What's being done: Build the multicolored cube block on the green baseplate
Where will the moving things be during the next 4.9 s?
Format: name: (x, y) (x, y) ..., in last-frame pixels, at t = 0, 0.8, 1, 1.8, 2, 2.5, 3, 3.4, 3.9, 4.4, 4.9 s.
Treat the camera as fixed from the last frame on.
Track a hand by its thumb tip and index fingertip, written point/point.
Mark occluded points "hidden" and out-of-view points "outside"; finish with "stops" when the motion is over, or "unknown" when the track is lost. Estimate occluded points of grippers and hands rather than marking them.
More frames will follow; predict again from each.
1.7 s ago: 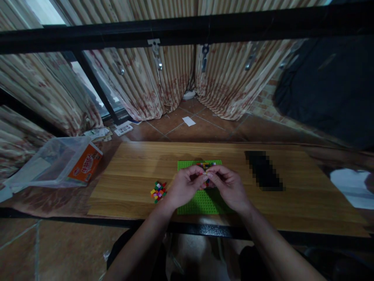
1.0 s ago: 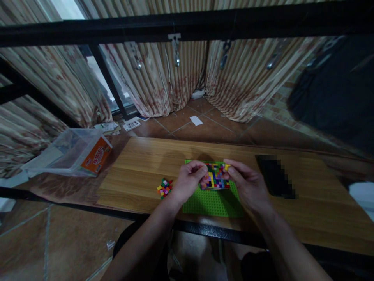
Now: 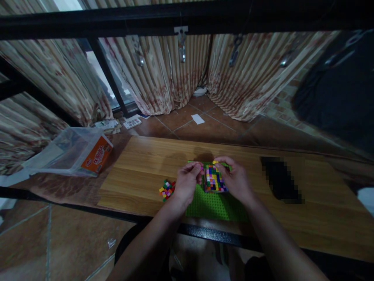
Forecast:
small yellow brick: (215, 162) (208, 165) stops
small pink brick: (202, 165) hidden hidden (200, 166) (203, 166) (207, 167) (207, 166) (211, 166) hidden hidden hidden
left hand: (204, 164)/(204, 168) (205, 171)/(209, 165) (205, 172)/(209, 166) (202, 166)/(206, 162) (204, 166)/(208, 161) (208, 169)/(210, 160) (209, 169)/(212, 166) (213, 166)/(211, 177) (206, 166)/(203, 169) (206, 173)/(209, 166) (205, 173)/(208, 166)
right hand: (217, 164)/(214, 162) (211, 166)/(208, 164) (211, 167)/(207, 165) (217, 165)/(214, 159) (213, 170)/(209, 164) (211, 173)/(208, 170) (212, 171)/(210, 170) (214, 171)/(211, 167) (218, 168)/(215, 162) (213, 168)/(205, 164) (214, 169)/(204, 163)

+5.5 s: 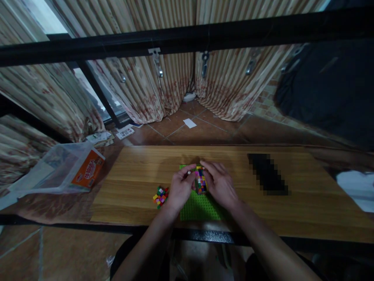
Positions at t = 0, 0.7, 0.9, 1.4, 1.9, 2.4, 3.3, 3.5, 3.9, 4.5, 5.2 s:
left hand: (197, 173)/(197, 166) (200, 177)/(205, 169) (201, 175)/(203, 170) (195, 174)/(197, 168) (196, 176)/(199, 169) (196, 176)/(200, 169) (194, 173)/(196, 166) (196, 173)/(197, 165) (202, 175)/(205, 170) (196, 173)/(198, 167) (197, 174)/(201, 170)
right hand: (205, 172)/(198, 163) (203, 179)/(195, 176) (203, 178)/(196, 175) (212, 170)/(207, 167) (203, 169)/(201, 166) (201, 169)/(201, 167) (209, 165)/(207, 162) (203, 173)/(199, 169) (199, 179)/(195, 176) (215, 165)/(215, 162) (204, 167)/(202, 167)

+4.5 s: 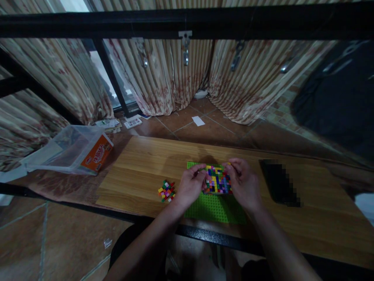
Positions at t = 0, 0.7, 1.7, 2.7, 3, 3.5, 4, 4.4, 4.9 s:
small white brick: hidden hidden hidden hidden hidden (196, 168) (202, 169) (207, 169) (208, 170)
small orange brick: hidden hidden hidden hidden hidden (198, 171) (205, 170) (211, 168) (211, 169)
left hand: (206, 172)/(207, 166) (207, 173)/(211, 169) (209, 174)/(214, 170) (208, 177)/(214, 172) (210, 176)/(216, 174) (192, 157)/(202, 163) (209, 169)/(211, 167) (212, 170)/(214, 174) (210, 172)/(214, 173)
right hand: (228, 166)/(227, 163) (215, 167)/(212, 166) (213, 168)/(211, 167) (212, 168)/(205, 167) (211, 167)/(204, 167) (213, 170)/(208, 166) (209, 174)/(205, 171) (211, 173)/(209, 167) (213, 173)/(208, 170)

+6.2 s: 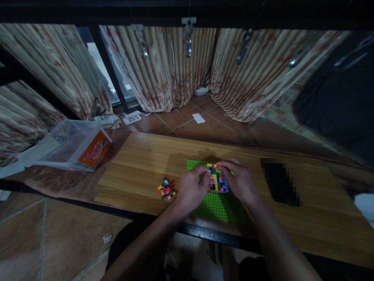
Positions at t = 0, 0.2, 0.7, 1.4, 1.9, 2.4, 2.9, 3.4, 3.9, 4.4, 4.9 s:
small white brick: (209, 173) (209, 172) (209, 172) (206, 166) (211, 171) (227, 163) (220, 166) (219, 166) (217, 166) hidden hidden
left hand: (209, 173)/(213, 176) (210, 174)/(213, 175) (210, 174)/(213, 175) (205, 168)/(210, 168) (210, 171)/(217, 174) (204, 169)/(208, 168) (206, 171)/(206, 161) (207, 172)/(206, 161) (207, 172)/(207, 162) (200, 166)/(201, 156) (166, 145)/(166, 139)
right hand: (220, 166)/(215, 167) (219, 166)/(214, 167) (219, 166)/(214, 166) (222, 168)/(215, 163) (216, 174)/(208, 171) (230, 165)/(227, 164) (223, 165)/(219, 165) (222, 166)/(218, 167) (220, 166)/(217, 166) (229, 162)/(224, 160) (179, 203)/(175, 199)

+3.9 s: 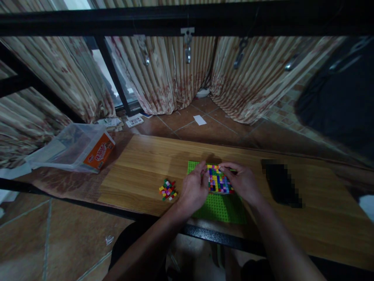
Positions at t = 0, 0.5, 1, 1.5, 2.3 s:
small golden-yellow brick: hidden hidden (173, 196) (177, 197) (216, 174)
left hand: (208, 173)/(208, 163) (201, 167)/(201, 157) (167, 147)/(168, 140) (170, 149)/(171, 141) (215, 175)/(215, 176)
right hand: (221, 167)/(218, 167) (229, 163)/(225, 161) (180, 204)/(176, 199) (174, 197)/(177, 197) (213, 177)/(214, 165)

